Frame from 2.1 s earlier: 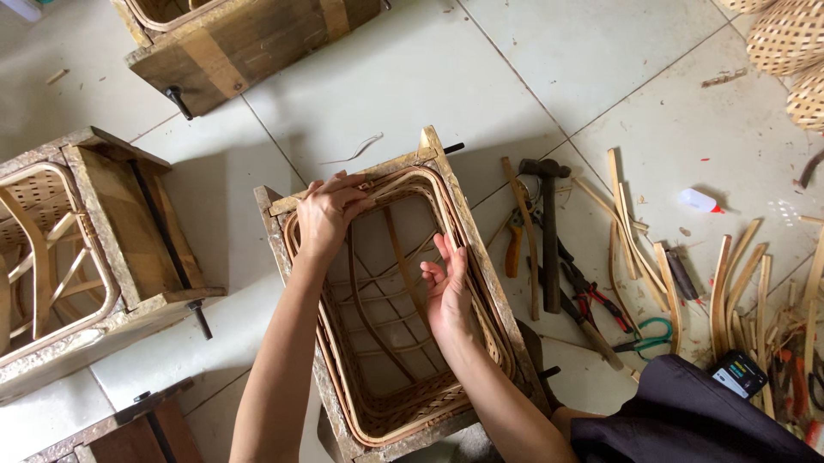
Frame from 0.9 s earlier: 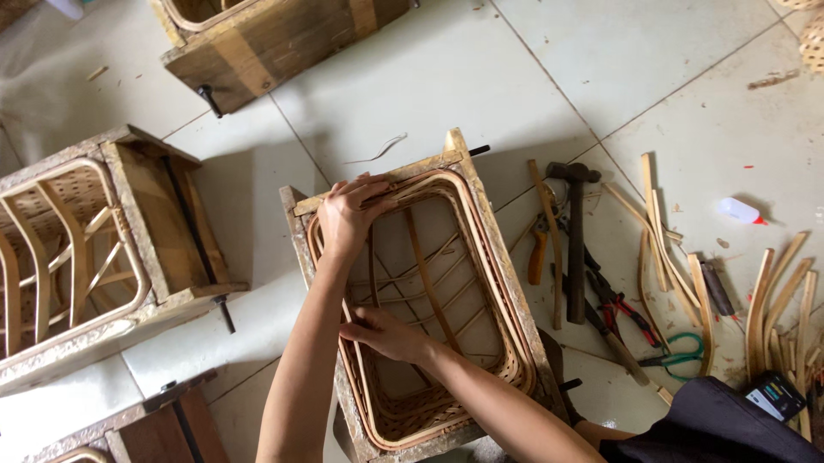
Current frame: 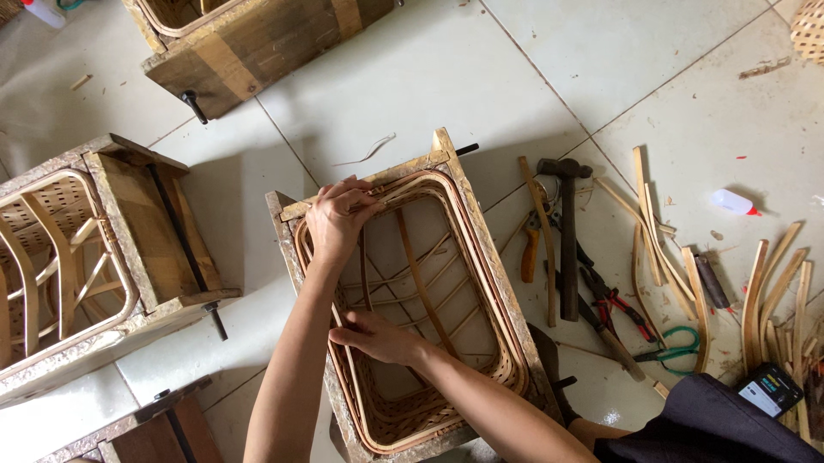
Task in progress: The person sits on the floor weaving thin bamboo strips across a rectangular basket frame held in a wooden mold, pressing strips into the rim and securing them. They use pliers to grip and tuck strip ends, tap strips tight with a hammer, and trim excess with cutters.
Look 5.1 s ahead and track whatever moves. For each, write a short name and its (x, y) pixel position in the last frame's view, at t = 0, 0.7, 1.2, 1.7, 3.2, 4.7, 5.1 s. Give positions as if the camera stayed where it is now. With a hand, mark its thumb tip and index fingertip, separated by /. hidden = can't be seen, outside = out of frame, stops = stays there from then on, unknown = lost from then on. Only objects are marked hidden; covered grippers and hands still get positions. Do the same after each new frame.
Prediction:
left hand: (376, 205)/(369, 203) (373, 201)/(363, 200) (376, 202)/(363, 203) (378, 200)/(366, 192) (376, 198)/(365, 202) (360, 211)/(356, 199) (354, 209)/(349, 205)
right hand: (330, 333)/(349, 348) (334, 329)/(339, 328) (471, 249)/(459, 231) (470, 249)/(457, 231) (392, 194)/(385, 195) (378, 185)/(354, 182) (589, 160)/(594, 147)

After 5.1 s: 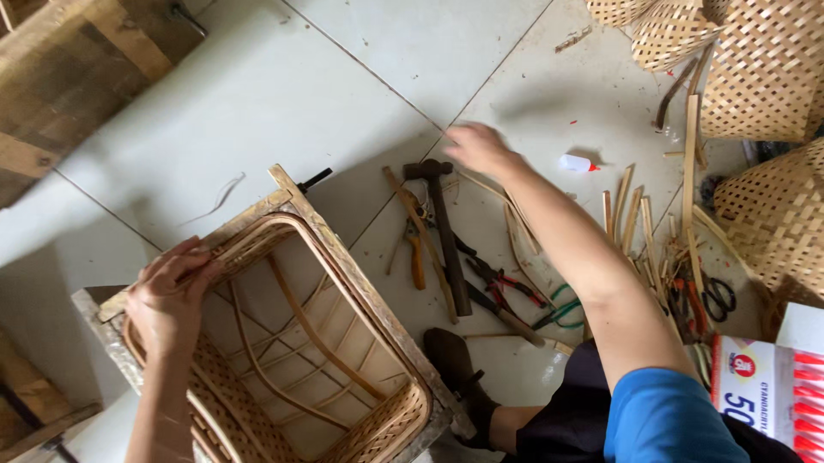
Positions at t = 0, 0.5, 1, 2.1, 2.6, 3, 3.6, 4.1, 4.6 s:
wide pale bamboo strip: (515, 207) (522, 211) (501, 180) (330, 307) (368, 297) (371, 294) (343, 302) stops
thin curved bamboo strip: (429, 242) (429, 242) (429, 242) (429, 242) (429, 242) (429, 242) (429, 242) (435, 236) (313, 305)
left hand: (209, 263)/(201, 260) (208, 261)/(200, 262) (219, 259)/(207, 248) (226, 244)/(214, 236) (229, 241)/(217, 236) (230, 242)/(219, 237) (219, 249)/(211, 238) (174, 276)/(172, 269) (168, 279)/(173, 261)
right hand: (445, 151)/(446, 137) (482, 152)/(494, 145) (446, 83)/(455, 73) (264, 201)/(268, 208) (281, 237)/(281, 237) (284, 245)/(287, 247) (262, 222)/(263, 209) (394, 171)/(388, 162) (254, 101)/(247, 113)

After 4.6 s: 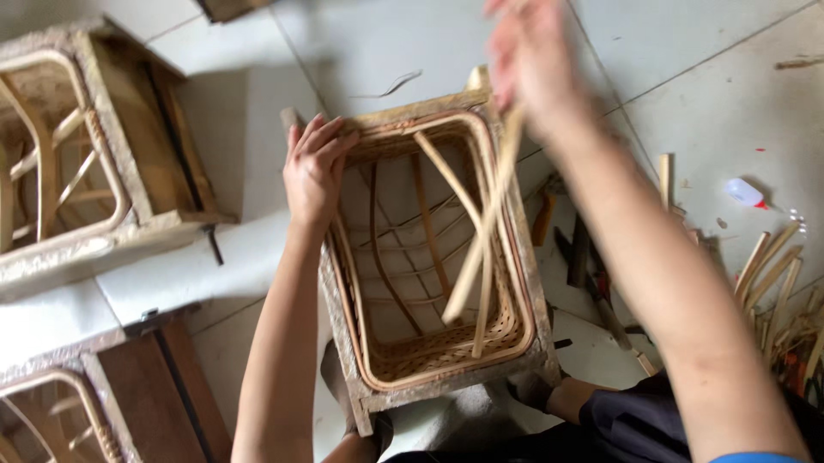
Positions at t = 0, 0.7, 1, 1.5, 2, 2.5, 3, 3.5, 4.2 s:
thin curved bamboo strip: (489, 219) (425, 247) (429, 248) (425, 251) (420, 266) stops
red-handled pliers: (610, 274) (610, 274) (610, 274) (610, 274) (610, 274) (610, 274) (603, 271) (647, 242) (444, 195)
left hand: (342, 149)/(354, 134) (349, 144)/(357, 130) (347, 144)/(357, 128) (346, 146)/(355, 129) (337, 152)/(352, 136) (364, 150)/(371, 145) (377, 142)/(385, 136) (382, 138)/(387, 132) (384, 140)/(390, 132)
right hand: (513, 6)/(496, 17) (374, 140)/(375, 150) (384, 186)/(385, 149) (384, 188)/(381, 185) (374, 199)/(383, 180) (600, 247)/(606, 225) (602, 280)/(614, 256) (628, 253)/(592, 224) (436, 211)/(452, 203)

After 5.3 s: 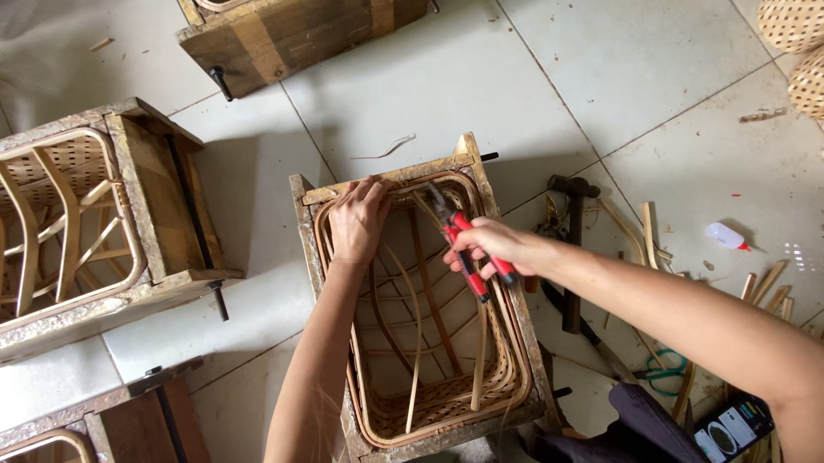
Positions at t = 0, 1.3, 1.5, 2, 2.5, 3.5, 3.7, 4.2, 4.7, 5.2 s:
red-handled pliers: (463, 238) (467, 231) (474, 246) (475, 239) (470, 237) (479, 236) (470, 254) (432, 239) (433, 235) (452, 239)
left hand: (390, 194)/(389, 186) (391, 185)/(403, 184) (411, 175)/(426, 172) (432, 186)/(439, 178) (433, 187)/(439, 179) (430, 188)/(441, 182) (378, 191)/(381, 177) (383, 200)/(385, 193) (373, 200)/(380, 195) (388, 198)/(391, 184)
right hand: (456, 248)/(452, 256) (457, 244)/(459, 252) (469, 256)/(469, 261) (466, 247)/(466, 256) (458, 239)/(456, 248) (469, 239)/(461, 249) (460, 268)/(458, 273) (434, 267)/(446, 259) (436, 261)/(447, 259) (450, 260)/(458, 254)

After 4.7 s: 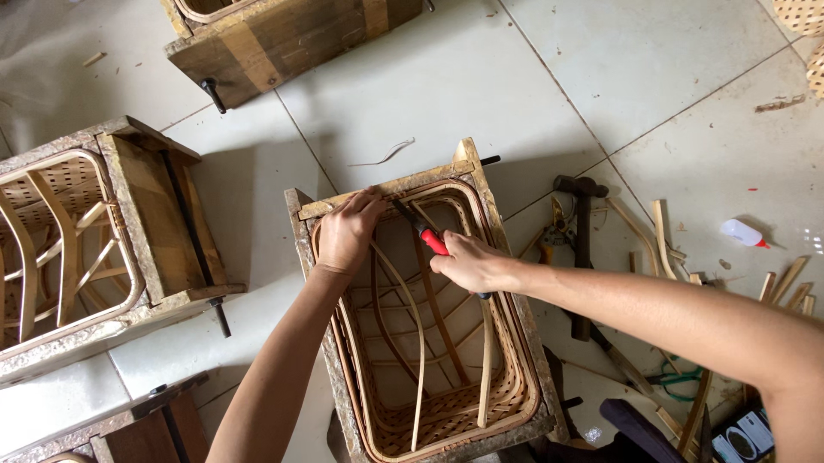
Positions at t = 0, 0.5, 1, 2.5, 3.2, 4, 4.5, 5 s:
red-handled pliers: (435, 243) (455, 248) (468, 247) (418, 250) (425, 251) (379, 238) stops
left hand: (372, 208)/(379, 203) (388, 205)/(390, 191) (385, 206)/(395, 196) (332, 222)/(334, 211) (330, 222)/(332, 209) (334, 253)/(315, 240) (336, 255)/(317, 240) (336, 259)/(307, 239)
right hand: (440, 269)/(451, 266) (453, 269)/(462, 262) (466, 265)/(472, 263) (415, 268)/(430, 261) (425, 272)/(437, 266) (377, 254)/(397, 255) (378, 254)/(398, 249) (383, 259)/(406, 262)

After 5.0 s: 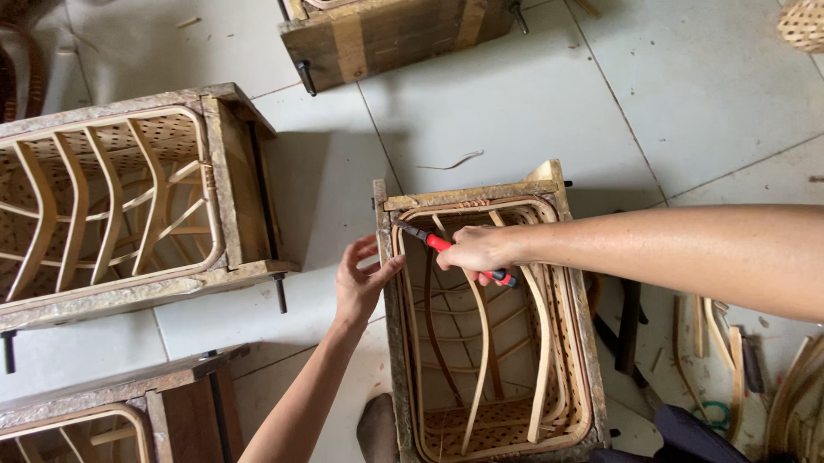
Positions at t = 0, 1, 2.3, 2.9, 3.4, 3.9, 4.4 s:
red-handled pliers: (445, 248) (453, 261) (449, 241) (448, 245) (480, 408) (474, 435) (469, 446)
left hand: (403, 260)/(373, 237) (391, 236)/(395, 225) (395, 249)/(374, 234) (396, 248)/(376, 233) (389, 360)/(393, 345) (423, 417)/(420, 423) (424, 442)/(415, 437)
right hand: (449, 269)/(470, 275) (446, 270)/(457, 282) (460, 261)/(472, 251) (458, 266)/(462, 253) (520, 391)/(492, 366) (522, 424)/(476, 392) (520, 447)/(483, 408)

